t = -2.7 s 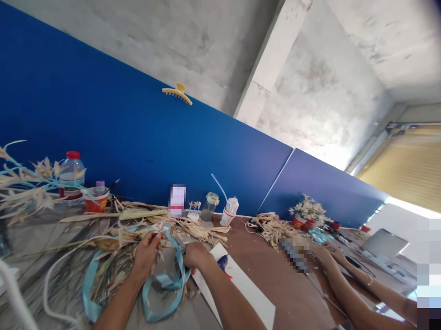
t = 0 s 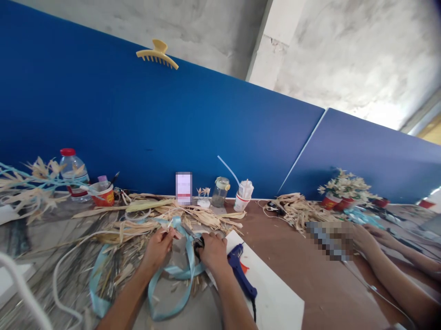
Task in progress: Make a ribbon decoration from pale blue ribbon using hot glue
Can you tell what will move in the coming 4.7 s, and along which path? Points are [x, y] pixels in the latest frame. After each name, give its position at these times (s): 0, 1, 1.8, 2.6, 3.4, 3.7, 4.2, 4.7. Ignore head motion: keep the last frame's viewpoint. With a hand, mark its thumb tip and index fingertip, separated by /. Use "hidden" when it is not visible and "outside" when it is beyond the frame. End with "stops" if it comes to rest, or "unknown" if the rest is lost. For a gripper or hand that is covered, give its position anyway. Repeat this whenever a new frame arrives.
black-handled scissors: [198, 242] [195, 236] [191, 237] [186, 251] [187, 251] [187, 252] [187, 252] [195, 232]
left hand: [178, 228]/[178, 237] [175, 227]/[175, 235] [178, 229]/[175, 238] [168, 225]/[166, 233] [168, 225]/[166, 234] [169, 225]/[166, 235] [169, 225]/[165, 235] [177, 232]/[171, 240]
right hand: [200, 249]/[202, 240] [189, 242]/[190, 229] [186, 241]/[185, 230] [181, 254]/[177, 249] [181, 254]/[177, 250] [180, 254]/[177, 251] [181, 253]/[177, 251] [186, 239]/[190, 228]

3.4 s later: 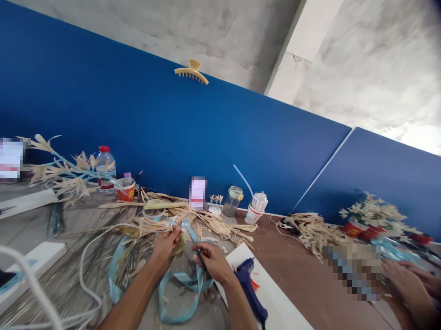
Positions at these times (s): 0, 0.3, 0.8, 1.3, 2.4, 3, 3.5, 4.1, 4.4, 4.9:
black-handled scissors: [199, 255] [199, 255] [199, 255] [208, 237] [211, 257] [210, 261] [209, 262] [209, 262] [216, 240] [210, 243]
left hand: [183, 226]/[179, 235] [184, 226]/[179, 235] [184, 226]/[179, 235] [191, 234]/[184, 241] [185, 230]/[182, 240] [187, 232]/[183, 242] [187, 233]/[183, 243] [186, 232]/[182, 242] [187, 230]/[183, 240] [190, 232]/[188, 239]
right hand: [193, 256]/[189, 253] [192, 257]/[189, 253] [193, 256]/[189, 253] [199, 243]/[202, 232] [211, 264]/[206, 264] [207, 267]/[203, 267] [206, 272]/[202, 268] [208, 272]/[204, 268] [211, 247]/[208, 236] [207, 242]/[204, 232]

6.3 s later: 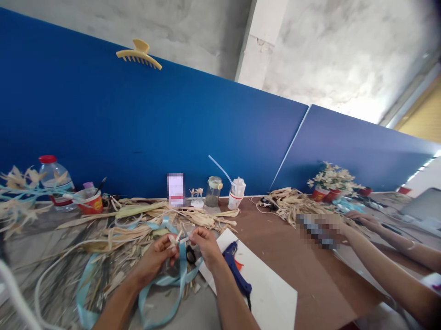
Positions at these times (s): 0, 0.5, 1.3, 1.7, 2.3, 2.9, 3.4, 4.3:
left hand: [179, 247]/[178, 246] [180, 252]/[178, 253] [177, 243]/[180, 243] [179, 247]/[177, 253] [179, 251]/[179, 254] [180, 250]/[174, 254] stops
right hand: [189, 234]/[192, 241] [185, 241]/[190, 245] [189, 236]/[193, 242] [187, 237]/[192, 243] [183, 240]/[188, 245] [183, 240]/[188, 245] [186, 236]/[189, 244] [177, 245]/[182, 246]

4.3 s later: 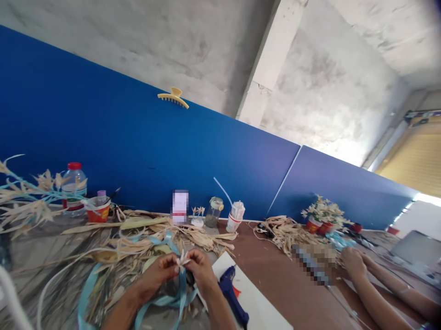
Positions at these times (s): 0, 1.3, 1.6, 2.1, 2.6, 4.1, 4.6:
black-handled scissors: [190, 276] [190, 276] [190, 276] [190, 276] [190, 276] [191, 271] [211, 251]
right hand: [183, 261]/[186, 263] [188, 256]/[187, 259] [193, 252]/[192, 255] [192, 251]/[190, 260] [201, 246]/[201, 256] [199, 260]/[193, 255] [212, 244]/[210, 238]

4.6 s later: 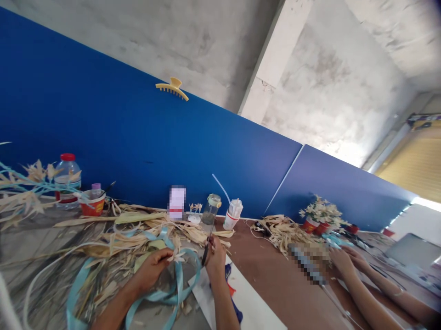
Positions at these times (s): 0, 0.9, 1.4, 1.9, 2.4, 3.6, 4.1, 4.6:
black-handled scissors: [207, 248] [198, 248] [202, 238] [193, 261] [197, 265] [197, 269] stops
left hand: [174, 258]/[178, 261] [170, 252]/[170, 254] [169, 253]/[170, 255] [168, 251]/[169, 254] [168, 252]/[170, 256] [170, 255]/[169, 262] stops
right hand: [208, 241]/[206, 235] [205, 246]/[197, 242] [203, 244]/[201, 238] [194, 271]/[187, 262] [199, 269]/[192, 273] [197, 273]/[194, 278] [197, 275]/[193, 278] [196, 277]/[193, 280]

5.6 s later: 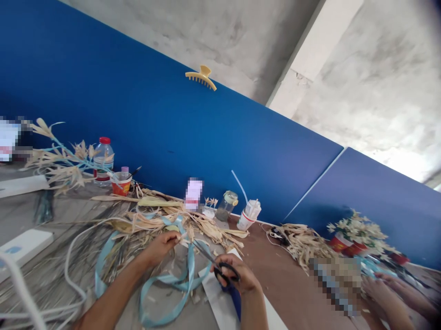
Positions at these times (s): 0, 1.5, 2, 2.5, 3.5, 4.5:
black-handled scissors: [218, 266] [211, 273] [210, 274] [210, 274] [210, 246] [210, 242]
small corn husk flower: [183, 239] [186, 249] [186, 249] [185, 250] [180, 233] [179, 230]
left hand: [182, 239]/[177, 246] [182, 248]/[176, 254] [183, 248]/[177, 255] [183, 249]/[177, 254] [184, 235]/[182, 238] [183, 235]/[176, 235]
right hand: [223, 271]/[212, 272] [214, 279]/[206, 282] [213, 281]/[205, 281] [211, 284]/[205, 282] [211, 252]/[213, 240] [209, 251]/[211, 241]

